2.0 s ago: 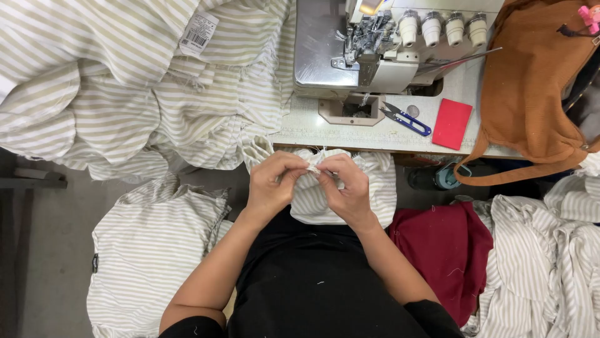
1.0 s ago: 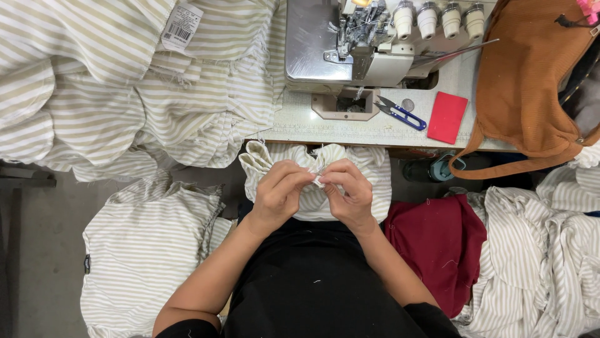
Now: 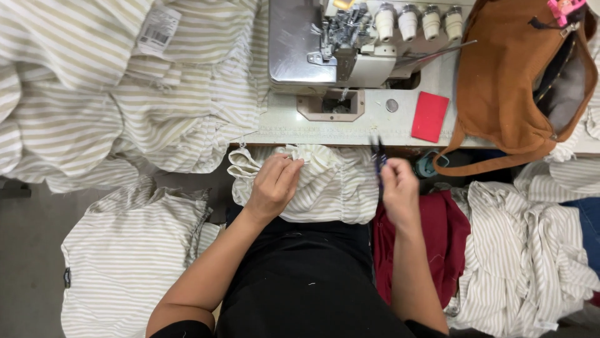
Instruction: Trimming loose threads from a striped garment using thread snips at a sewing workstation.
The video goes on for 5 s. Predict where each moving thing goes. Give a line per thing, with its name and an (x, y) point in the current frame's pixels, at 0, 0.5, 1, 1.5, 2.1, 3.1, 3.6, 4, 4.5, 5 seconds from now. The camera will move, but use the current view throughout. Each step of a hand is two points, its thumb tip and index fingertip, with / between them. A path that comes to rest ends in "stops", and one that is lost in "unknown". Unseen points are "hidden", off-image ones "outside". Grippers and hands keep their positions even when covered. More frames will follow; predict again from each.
beige and white striped garment: (319, 184) (322, 181) (319, 181) (320, 185) (288, 198) (283, 184) (275, 188) (278, 187) (283, 185) (294, 184)
blue thread snips: (379, 160) (321, 187) (330, 199) (394, 110) (400, 122) stops
left hand: (298, 164)/(303, 162) (306, 166)/(308, 163) (297, 162)/(299, 158) (272, 165)/(273, 160) (203, 214)/(211, 220) (184, 173)/(186, 174) (187, 179)/(193, 178) (191, 184)/(209, 188) (244, 204)/(238, 183) (255, 195)/(260, 188)
right hand: (388, 167)/(385, 164) (325, 186)/(312, 191) (327, 182)/(318, 190) (391, 114)/(401, 106) (318, 181)/(319, 182) (330, 203)/(334, 204) (340, 194)/(345, 197) (351, 190)/(358, 195) (353, 181)/(360, 185) (350, 183)/(357, 183)

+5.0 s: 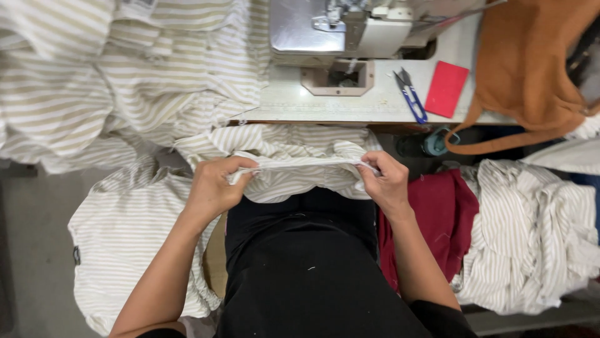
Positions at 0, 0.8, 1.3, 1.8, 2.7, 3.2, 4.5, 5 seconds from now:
beige and white striped garment: (295, 162) (300, 163) (300, 158) (285, 161) (283, 163) (296, 157) (297, 164) (298, 158)
left hand: (255, 175)/(260, 167) (237, 164)/(240, 167) (277, 143)/(286, 144) (250, 159)/(256, 160) (234, 159)/(235, 149) (260, 158)/(275, 150) (225, 131)/(229, 132) (198, 124)/(199, 126)
right hand: (355, 162)/(362, 162) (348, 169)/(355, 170) (343, 144)/(352, 125) (310, 144)/(303, 144) (301, 151)/(294, 146) (299, 158)/(296, 158) (347, 141)/(347, 141) (379, 136)/(388, 135)

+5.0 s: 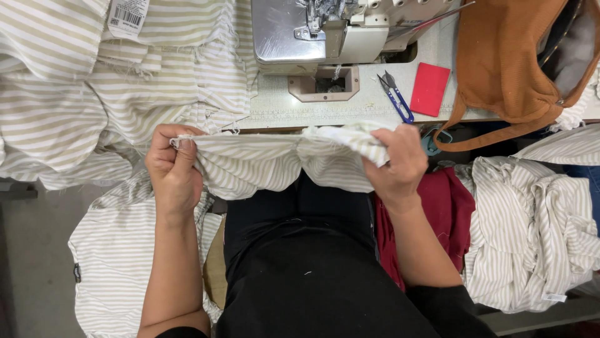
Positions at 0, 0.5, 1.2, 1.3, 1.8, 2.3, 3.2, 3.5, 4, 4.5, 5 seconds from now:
beige and white striped garment: (286, 161) (287, 173) (298, 179) (294, 178) (285, 174) (281, 170) (297, 182) (301, 186) (302, 190) (318, 182) (303, 178)
left hand: (187, 133)/(189, 135) (202, 157)/(205, 156) (209, 170)/(214, 170) (205, 172)/(211, 171) (206, 173)/(212, 171) (258, 208)/(266, 209) (285, 193)/(291, 195) (303, 164)/(312, 164) (314, 177)/(317, 172) (288, 170)/(285, 165) (272, 127)/(271, 125)
right hand: (363, 136)/(371, 135) (351, 194)/(348, 196) (361, 214)/(364, 216) (352, 193)/(352, 193) (281, 204)/(290, 181) (340, 157)/(333, 155) (352, 185)/(347, 182) (358, 199)/(356, 193) (351, 201)/(351, 204) (390, 172)/(388, 178) (354, 139)/(351, 140)

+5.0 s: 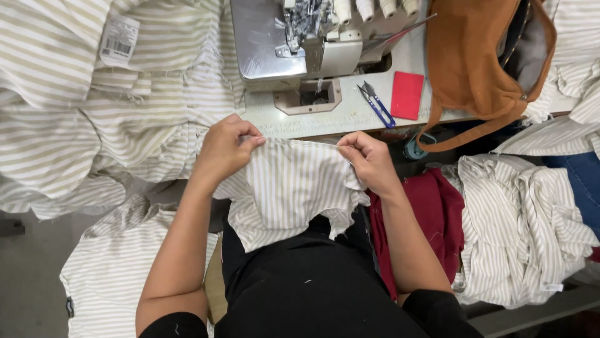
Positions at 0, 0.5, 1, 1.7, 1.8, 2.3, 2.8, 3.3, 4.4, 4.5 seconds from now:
blue thread snips: (377, 105) (377, 105) (371, 97) (321, 152) (310, 154) (309, 153) (330, 145) (306, 151) stops
left hand: (262, 141)/(261, 139) (275, 129)/(275, 125) (283, 129)/(282, 128) (293, 133)/(292, 137) (292, 132)/(294, 138) (291, 139)/(292, 148) (288, 139)/(289, 147) (289, 139)/(287, 149) (294, 143)/(285, 154) (293, 143)/(284, 155)
right hand: (340, 147)/(338, 148) (361, 111)/(358, 108) (377, 111)/(376, 113) (312, 158)/(311, 151) (311, 155)/(302, 150) (304, 159)/(307, 145) (319, 148)/(321, 135) (305, 158)/(303, 147) (308, 158)/(301, 152) (307, 158)/(301, 152)

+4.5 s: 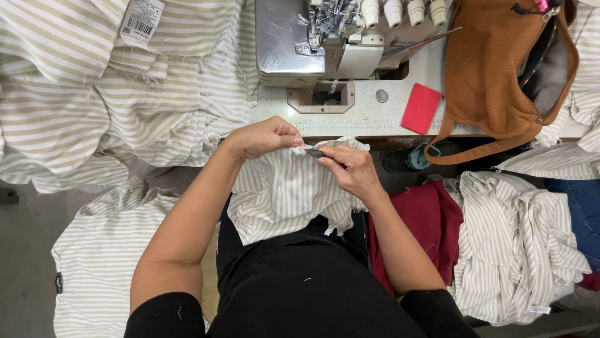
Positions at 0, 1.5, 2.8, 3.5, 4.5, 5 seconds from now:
blue thread snips: (317, 154) (338, 161) (360, 158) (359, 145) (358, 151) (374, 126)
left hand: (303, 140)/(293, 151) (322, 158)/(322, 150) (319, 151)/(322, 146) (295, 138)/(296, 135) (298, 126)/(297, 126) (301, 158)/(304, 154)
right hand: (317, 157)/(311, 151) (330, 164)/(330, 149) (339, 163)/(342, 146) (337, 147)/(339, 148) (334, 154)/(338, 155) (355, 131)/(356, 133)

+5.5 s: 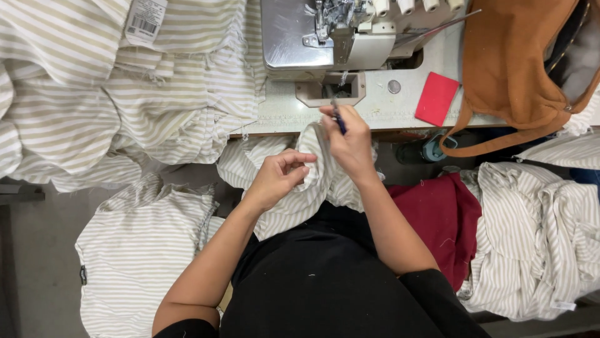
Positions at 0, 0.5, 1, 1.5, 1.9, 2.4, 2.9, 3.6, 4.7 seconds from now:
blue thread snips: (338, 116) (331, 172) (335, 177) (333, 176) (336, 176) (338, 178) (337, 178) (336, 179) (345, 171)
left hand: (306, 171)/(316, 158) (326, 168)/(325, 152) (326, 170)/(325, 150) (324, 170)/(321, 145) (325, 169)/(322, 148) (325, 170)/(323, 149) (324, 171)/(323, 150) (322, 173)/(323, 152) (322, 173)/(328, 151)
right hand: (325, 116)/(320, 113) (331, 183)/(327, 171) (330, 177)/(331, 167) (328, 176)/(332, 167) (330, 177)/(334, 167) (332, 176)/(335, 167) (331, 177)/(333, 168) (330, 180)/(332, 171) (329, 171)/(327, 170)

